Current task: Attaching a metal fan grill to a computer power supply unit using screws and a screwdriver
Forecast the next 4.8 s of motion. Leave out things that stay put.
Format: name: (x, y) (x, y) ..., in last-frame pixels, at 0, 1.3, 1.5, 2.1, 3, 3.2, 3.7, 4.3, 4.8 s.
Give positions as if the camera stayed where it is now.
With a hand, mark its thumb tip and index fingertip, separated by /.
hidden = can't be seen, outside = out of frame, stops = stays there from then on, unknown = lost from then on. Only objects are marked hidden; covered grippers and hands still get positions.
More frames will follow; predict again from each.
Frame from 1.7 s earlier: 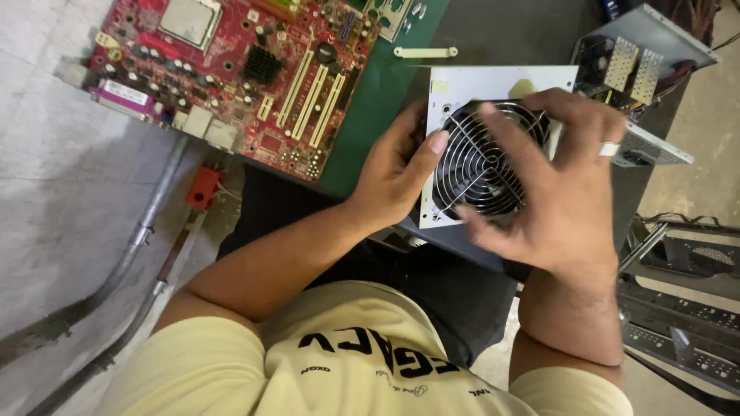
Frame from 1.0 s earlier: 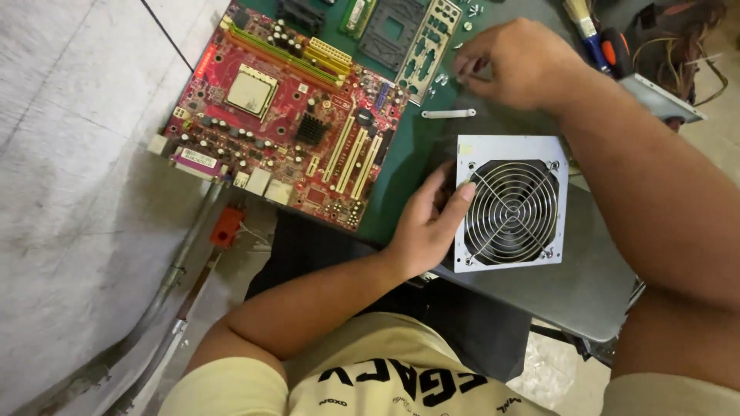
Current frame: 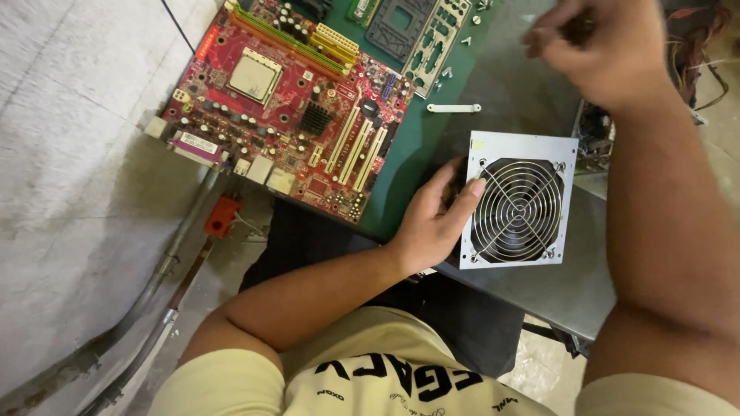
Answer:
grey power supply cover with fan: (518, 201) (541, 205) stops
round wire fan grill: (518, 210) (542, 214) (542, 214) (543, 213) (540, 218) (540, 217) (541, 216) stops
small silver screw: (527, 43) (567, 146) (559, 145) (549, 145) (511, 166) stops
left hand: (479, 185)/(484, 156) (502, 187)/(505, 163) (502, 185)/(508, 161) (506, 186)/(512, 161) (503, 186)/(510, 157) (505, 185)/(510, 155) (507, 185)/(512, 155) (505, 186)/(512, 157) (503, 184)/(506, 166)
right hand: (536, 37)/(530, 42) (574, 146)/(571, 143) (562, 144)/(564, 142) (554, 145)/(558, 147) (518, 166)/(516, 162) (519, 169)/(516, 167) (519, 166)/(518, 161) (510, 166)/(519, 164) (589, 143)/(581, 123)

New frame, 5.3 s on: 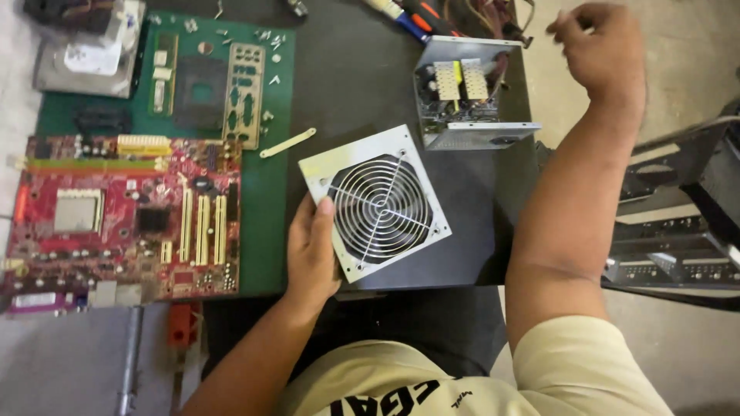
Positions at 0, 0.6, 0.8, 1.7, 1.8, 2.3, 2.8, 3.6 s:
orange and black screwdriver: (430, 20) (430, 20) (424, 18) (538, 14) (556, 13) (435, 112) (422, 135) (443, 83)
small silver screw: (324, 183) (324, 183) (324, 183) (324, 183) (324, 183) (324, 183) (324, 183) (351, 176)
right hand: (562, 16)/(551, 36) outside/(559, 5) (431, 8)/(445, 7) unknown

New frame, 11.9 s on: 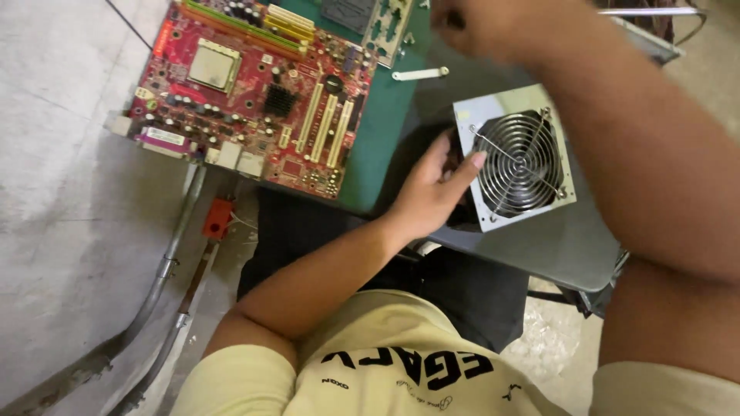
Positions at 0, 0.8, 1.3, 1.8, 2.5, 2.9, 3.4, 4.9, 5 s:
grey power supply cover with fan: (513, 157) (505, 164) (506, 163) (511, 144) (501, 164) (491, 181) (481, 178) (461, 182) (458, 182)
round wire fan grill: (519, 164) (512, 169) (516, 165) (514, 156) (505, 177) (487, 201) (481, 192) (460, 203) (456, 202)
orange and black screwdriver: hidden (575, 57) (618, 79) (674, 108) (611, 258) (597, 260) (587, 248) (539, 273) (538, 273)
small silver screw: (473, 128) (469, 131) (473, 130) (462, 137) (446, 147) (424, 177) (420, 170) (391, 195) (386, 193)
left hand: (479, 159)/(480, 134) (476, 160)/(479, 133) (478, 160)/(479, 146) (462, 149)/(463, 128) (472, 179)/(467, 136) (452, 194)/(490, 180) (444, 197)/(486, 182) (427, 227)/(464, 211) (421, 227)/(454, 209)

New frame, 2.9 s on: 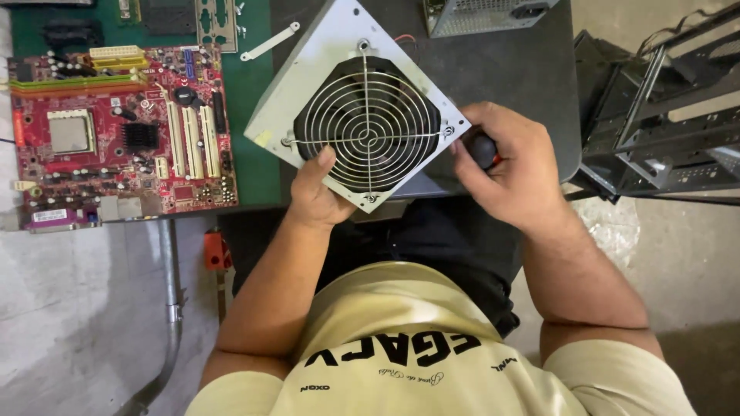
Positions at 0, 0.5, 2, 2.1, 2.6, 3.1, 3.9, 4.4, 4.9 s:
grey power supply cover with fan: (361, 113) (348, 115) (343, 126) (344, 127) (349, 132) (348, 134) (346, 137) (343, 134) (353, 131)
round wire fan grill: (368, 135) (356, 129) (353, 148) (352, 148) (357, 150) (359, 159) (353, 157) (347, 157) (363, 157)
orange and black screwdriver: (481, 150) (464, 140) (427, 185) (426, 184) (425, 188) (426, 189) (420, 189) (415, 191) (422, 188)
small silver screw: (286, 141) (278, 136) (275, 172) (273, 172) (278, 174) (277, 184) (272, 180) (268, 170) (280, 185)
left hand: (326, 145)/(360, 113) (320, 152)/(357, 116) (330, 187)/(359, 154) (327, 189)/(352, 156) (334, 189)/(367, 169) (329, 195)/(365, 169) (322, 204)/(355, 166) (325, 196)/(328, 159) (344, 202)/(365, 171)
right hand: (454, 140)/(448, 123) (445, 131)/(437, 110) (424, 184)/(418, 126) (423, 183)/(416, 124) (422, 187)/(420, 125) (422, 188)/(421, 131) (417, 186)/(419, 132) (414, 187)/(414, 138) (421, 184)/(423, 128)

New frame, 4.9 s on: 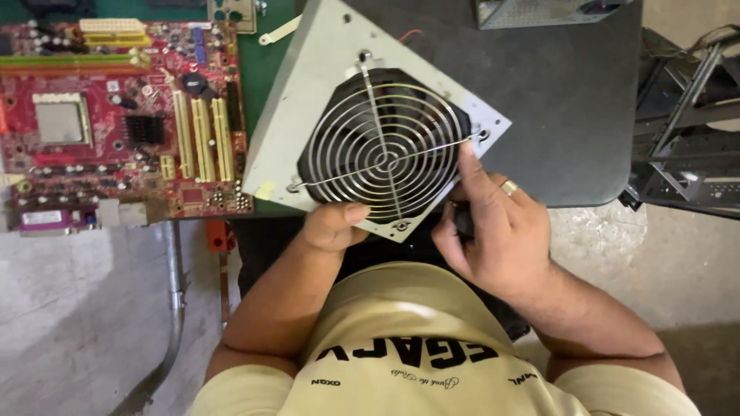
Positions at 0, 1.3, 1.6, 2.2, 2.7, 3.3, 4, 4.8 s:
grey power supply cover with fan: (376, 129) (381, 114) (386, 108) (364, 107) (350, 106) (360, 110) (378, 48) (507, 45)
round wire fan grill: (385, 159) (422, 153) (419, 140) (382, 128) (363, 126) (374, 132) (401, 59) (517, 64)
orange and black screwdriver: (462, 220) (480, 202) (487, 196) (522, 96) (490, 79) (610, 122) (575, 86) (575, 86)
small silver screw: (293, 186) (340, 199) (336, 172) (295, 157) (282, 159) (288, 165) hidden hidden
left hand: (362, 208)/(387, 174) (401, 201)/(410, 163) (400, 179)/(412, 140) (387, 195)/(365, 175) (376, 195)/(348, 180) (355, 184)/(383, 151) (404, 134)/(375, 82) outside
right hand: (454, 204)/(470, 149) (460, 200)/(478, 140) (465, 196)/(483, 126) (506, 100)/(500, 83) (469, 95)/(469, 63) (518, 44)/(506, 39) (518, 11)/outside outside

